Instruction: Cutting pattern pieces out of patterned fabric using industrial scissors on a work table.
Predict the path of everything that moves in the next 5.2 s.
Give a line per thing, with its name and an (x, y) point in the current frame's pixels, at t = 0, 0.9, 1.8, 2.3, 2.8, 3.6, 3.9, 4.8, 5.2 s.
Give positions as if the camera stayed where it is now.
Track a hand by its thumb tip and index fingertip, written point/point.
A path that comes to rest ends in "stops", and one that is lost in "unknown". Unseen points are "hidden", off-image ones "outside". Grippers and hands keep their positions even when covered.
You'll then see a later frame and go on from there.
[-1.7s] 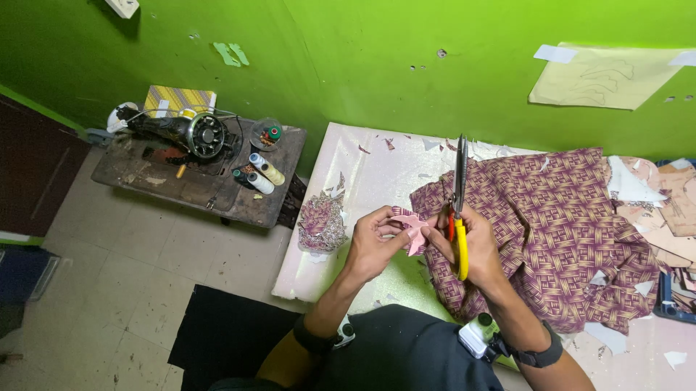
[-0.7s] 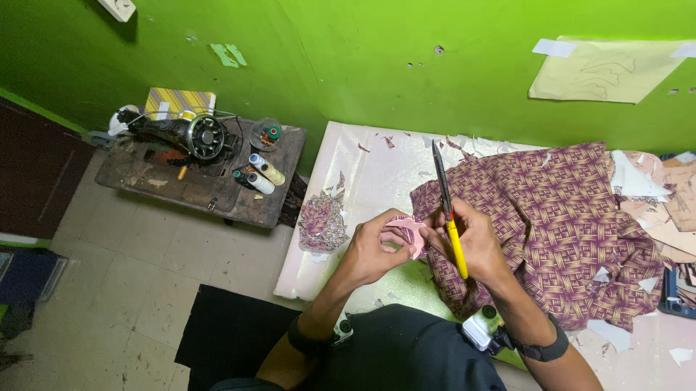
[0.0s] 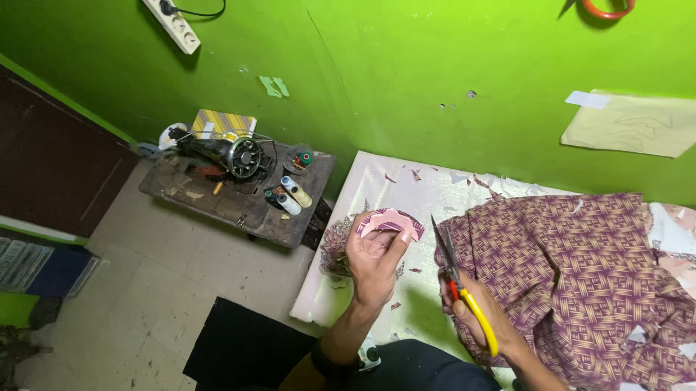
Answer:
scissors with yellow and red handles: (457, 282) (433, 278) (439, 282) (435, 277) (442, 271) (478, 256) (455, 284) (444, 280) (443, 280)
pink paper template with purple fabric piece: (391, 220) (392, 226) (390, 226) (394, 232) (393, 233) (409, 243) (406, 237) stops
left hand: (406, 236)/(391, 216) (407, 237)/(391, 220) (404, 239)/(383, 215) (413, 246)/(389, 220) (411, 248)/(387, 221) (416, 249)/(416, 237) stops
right hand: (459, 304)/(447, 295) (432, 297)/(428, 292) (443, 307)/(448, 304) (440, 307)/(438, 299) (435, 297)/(441, 299) (444, 271)/(459, 276) (456, 301)/(455, 296) (454, 300)/(448, 303) (453, 303)/(447, 302)

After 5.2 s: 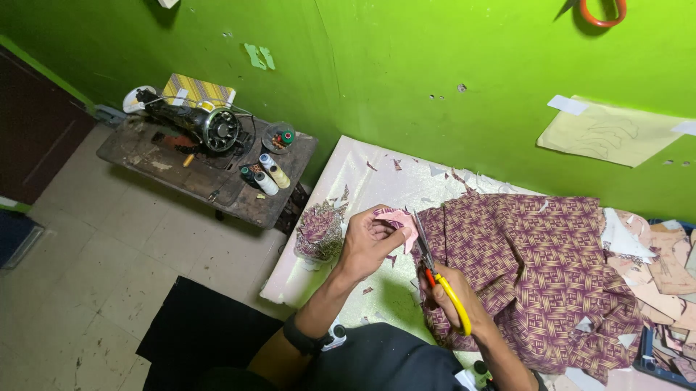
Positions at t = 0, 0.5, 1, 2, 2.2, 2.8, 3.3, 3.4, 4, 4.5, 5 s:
scissors with yellow and red handles: (431, 268) (431, 268) (432, 264) (471, 242) (472, 244) (447, 282) (444, 281) (443, 281) (438, 270) (471, 246) (465, 254)
pink paper template with purple fabric piece: (400, 224) (401, 227) (407, 228) (422, 254) (422, 255) (414, 240) (414, 242) (414, 242) (420, 240) (422, 257) (418, 254)
left hand: (407, 233)/(406, 221) (408, 236)/(406, 224) (414, 237)/(414, 225) (425, 258)/(425, 248) (422, 254)/(424, 248) (413, 241)/(412, 231) (414, 244)/(409, 229) (415, 244)/(409, 228) (418, 242)/(413, 230) (423, 260)/(420, 246) (421, 249)/(419, 240)
right hand: (441, 289)/(430, 290) (440, 296)/(432, 285) (437, 294)/(429, 282) (433, 254)/(446, 252) (434, 255)/(446, 253) (446, 293)/(446, 296) (447, 302)/(446, 299) (449, 303)/(447, 299) (443, 294)/(434, 292) (431, 261)/(446, 264) (435, 266)/(440, 262)

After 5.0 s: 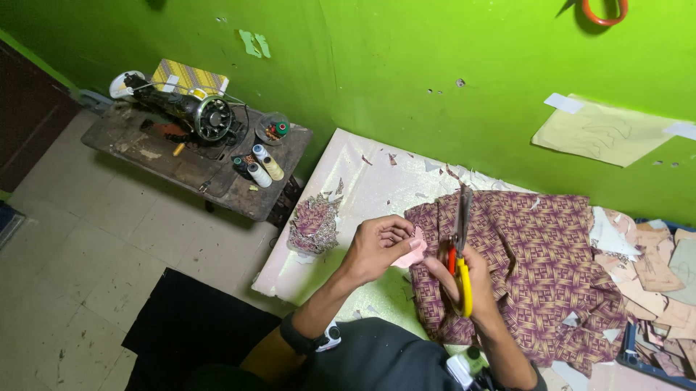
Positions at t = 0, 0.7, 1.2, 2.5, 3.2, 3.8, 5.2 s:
scissors with yellow and red handles: (460, 250) (436, 273) (433, 271) (433, 270) (435, 264) (431, 270) (462, 246)
pink paper template with purple fabric piece: (413, 249) (407, 247) (410, 247) (410, 249) (405, 248) (406, 251) (410, 270)
left hand: (416, 244)/(415, 235) (410, 241)/(406, 232) (414, 242)/(409, 231) (414, 246)/(410, 235) (409, 243)/(406, 233) (412, 246)/(409, 236) (419, 269)/(419, 252)
right hand: (430, 261)/(435, 257) (441, 291)/(433, 289) (439, 289)/(431, 289) (441, 291)/(434, 294) (442, 284)/(433, 281) (436, 288)/(432, 290) (426, 264)/(433, 257)

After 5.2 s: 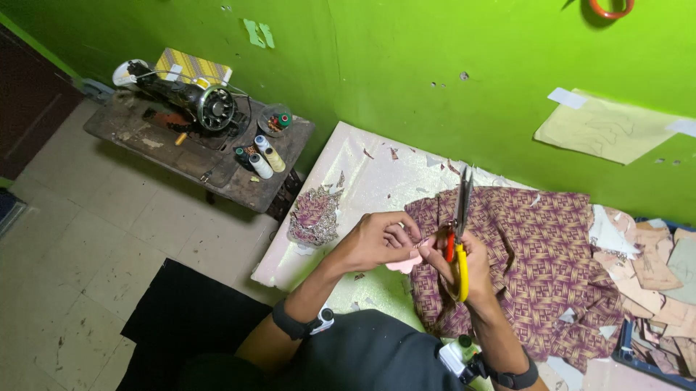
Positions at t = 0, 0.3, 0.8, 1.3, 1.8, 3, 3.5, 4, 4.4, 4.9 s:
scissors with yellow and red handles: (458, 235) (475, 223) (459, 228) (453, 227) (462, 221) (440, 259) (427, 270) stops
pink paper template with purple fabric piece: (407, 258) (409, 221) (409, 221) (405, 222) (407, 214) (393, 203) (400, 210) stops
left hand: (414, 256)/(415, 240) (408, 237)/(404, 203) (409, 231)/(406, 212) (402, 212)/(403, 210) (407, 225)/(406, 205) (389, 218)/(390, 189) (395, 226)/(401, 194) stops
right hand: (423, 253)/(429, 246) (437, 229)/(451, 229) (425, 237)/(435, 233) (420, 237)/(436, 237) (424, 230)/(436, 227) (426, 263)/(435, 269) (422, 281)/(425, 281) (424, 283)/(431, 287) (420, 283)/(424, 281) (415, 279)/(428, 279)

